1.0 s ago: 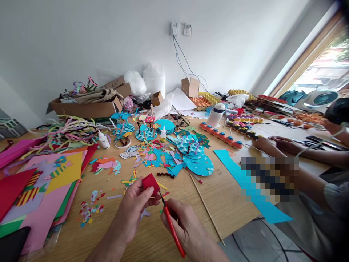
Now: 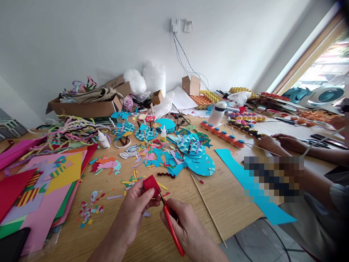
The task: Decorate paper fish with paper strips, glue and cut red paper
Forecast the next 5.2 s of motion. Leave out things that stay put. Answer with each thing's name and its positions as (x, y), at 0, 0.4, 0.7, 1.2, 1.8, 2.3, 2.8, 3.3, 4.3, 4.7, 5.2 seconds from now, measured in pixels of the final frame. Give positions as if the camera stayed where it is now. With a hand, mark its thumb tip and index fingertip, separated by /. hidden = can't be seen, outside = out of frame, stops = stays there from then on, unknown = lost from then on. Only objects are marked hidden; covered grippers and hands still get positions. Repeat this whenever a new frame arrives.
red-handled scissors: (169, 219) (170, 219) (171, 218) (169, 220) (170, 218) (168, 219) (172, 220) (181, 224) (194, 220) (186, 202) (170, 216)
small red paper piece: (152, 186) (152, 185) (152, 186) (152, 188) (155, 190) (155, 193) (158, 198) (167, 202) (170, 199) (166, 198) (147, 188)
left hand: (157, 188)/(157, 185) (158, 188)/(158, 185) (159, 188)/(158, 184) (157, 188)/(156, 186) (159, 189)/(157, 189) (160, 193)/(158, 194) (165, 197)/(161, 201) (172, 201)/(170, 202) (177, 199)/(173, 201) (175, 199)/(169, 203) (155, 193)/(152, 194)
right hand: (162, 211)/(169, 223) (162, 209)/(172, 223) (163, 208)/(172, 223) (161, 210)/(169, 224) (161, 209)/(171, 223) (160, 211)/(168, 225) (163, 212)/(170, 229) (170, 213)/(171, 231) (180, 213)/(185, 225) (170, 204)/(175, 203) (159, 213)/(167, 218)

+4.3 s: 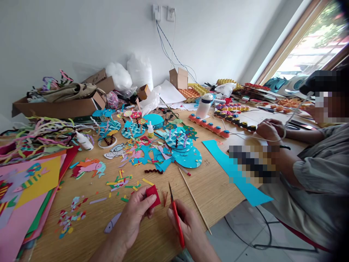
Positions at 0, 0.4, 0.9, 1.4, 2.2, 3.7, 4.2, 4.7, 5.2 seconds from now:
red-handled scissors: (176, 215) (166, 197) (153, 213) (146, 223) (147, 222) (150, 220) (151, 220) (153, 221) (156, 221)
small red paper piece: (153, 196) (148, 196) (128, 188) (126, 187) (130, 187) (136, 193) (136, 194) (139, 197) (144, 200)
left hand: (160, 196)/(158, 198) (157, 196)/(153, 201) (135, 192)/(134, 193) (132, 190)/(132, 189) (136, 192)/(135, 194) (140, 194)/(141, 197) (138, 190)/(141, 193) (143, 194)/(141, 201) (146, 196)/(147, 199)
right hand: (164, 209)/(170, 219) (152, 201)/(159, 199) (142, 212)/(150, 216) (138, 215)/(147, 226) (139, 212)/(149, 225) (143, 211)/(152, 224) (143, 211)/(152, 224) (145, 212)/(154, 226) (148, 212)/(154, 225)

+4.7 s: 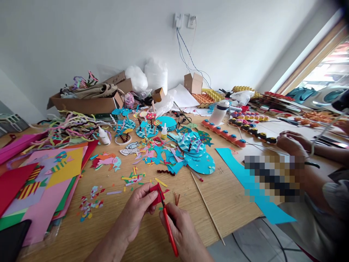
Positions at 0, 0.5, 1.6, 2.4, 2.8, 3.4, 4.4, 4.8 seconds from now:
red-handled scissors: (167, 220) (170, 220) (179, 219) (171, 202) (166, 230) (176, 200) (170, 188) (167, 181)
small red paper piece: (156, 194) (160, 198) (158, 196) (154, 193) (147, 187) (151, 188) (158, 190) (156, 189)
left hand: (161, 192)/(158, 198) (163, 194)/(163, 198) (164, 193)/(159, 200) (161, 198)/(158, 201) (153, 193)/(153, 193) (157, 193)/(157, 191) (158, 190)/(153, 194) (156, 195)/(149, 200)
right hand: (161, 210)/(168, 225) (163, 210)/(167, 225) (171, 210)/(171, 224) (159, 204)/(166, 207) (159, 222)/(167, 236) (162, 204)/(166, 202) (158, 191)/(163, 187) (156, 188)/(163, 183)

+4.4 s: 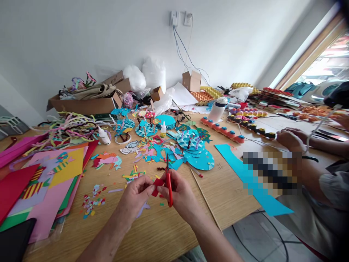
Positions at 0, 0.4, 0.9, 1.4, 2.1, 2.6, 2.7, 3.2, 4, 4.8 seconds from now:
red-handled scissors: (169, 183) (167, 177) (166, 182) (166, 212) (160, 213) (160, 213) (160, 213) (160, 213) (162, 213) (162, 216)
small red paper piece: (158, 186) (156, 185) (154, 181) (144, 174) (147, 175) (148, 177) (149, 177) (148, 179) (152, 181) (154, 186)
left hand: (157, 185)/(153, 190) (156, 191)/(150, 196) (153, 188)/(152, 194) (146, 182)/(146, 187) (150, 183)/(148, 188) (152, 183)/(149, 189) (152, 183)/(150, 189) (146, 179)/(148, 185) (152, 183)/(149, 192) (155, 189)/(153, 196)
right hand: (158, 187)/(162, 183) (156, 184)/(163, 179) (152, 189)/(159, 182) (158, 205)/(164, 216) (152, 203)/(161, 217) (152, 202)/(161, 216) (153, 202)/(162, 216) (152, 204)/(162, 218) (153, 204)/(160, 219) (153, 205)/(159, 221)

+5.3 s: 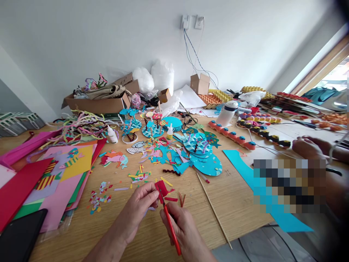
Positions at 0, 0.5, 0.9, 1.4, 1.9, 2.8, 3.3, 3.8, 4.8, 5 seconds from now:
red-handled scissors: (169, 219) (173, 226) (176, 228) (178, 228) (179, 230) (199, 212) (195, 213) (189, 202) (179, 192) (178, 191)
small red paper piece: (161, 188) (166, 195) (170, 197) (172, 198) (173, 200) (169, 190) (168, 190) (170, 192) (162, 198) (161, 199)
left hand: (161, 191)/(157, 201) (166, 193)/(161, 202) (171, 196)/(164, 204) (171, 197)/(167, 203) (172, 201)/(169, 208) (162, 192)/(168, 192) (162, 185)/(168, 188) (157, 194)/(169, 196) (159, 198)/(153, 201) (160, 199)/(152, 203)
right hand: (160, 208)/(168, 223) (164, 213)/(172, 232) (168, 216)/(175, 234) (169, 219)/(177, 236) (170, 218)/(178, 236) (190, 202)/(196, 217) (188, 206)/(194, 219) (184, 192)/(178, 203) (165, 195)/(170, 193) (167, 196)/(171, 194)

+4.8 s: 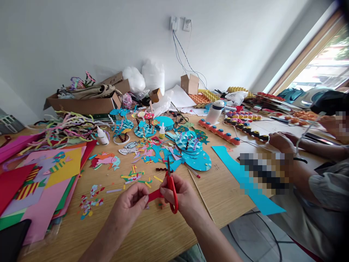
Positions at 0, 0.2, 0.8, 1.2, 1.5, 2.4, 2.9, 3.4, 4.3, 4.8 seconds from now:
red-handled scissors: (171, 188) (170, 187) (166, 180) (165, 181) (163, 181) (159, 214) (171, 212) (181, 210) (185, 208) (184, 208)
small red paper piece: (155, 195) (154, 196) (150, 194) (152, 188) (153, 188) (145, 173) (161, 176) (171, 175) stops
left hand: (152, 195)/(147, 199) (153, 197)/(146, 201) (152, 194)/(147, 199) (153, 191)/(148, 197) (155, 193)/(151, 199) (148, 179)/(148, 186) (164, 181)/(164, 188) (174, 180)/(174, 188) stops
right hand: (158, 192)/(163, 190) (160, 193)/(163, 190) (156, 185)/(160, 185) (149, 189)/(156, 185) (150, 190)/(158, 184) (153, 206)/(161, 215) (164, 201)/(170, 214) (173, 199)/(180, 214) (177, 196)/(182, 213) (176, 199)/(183, 215)

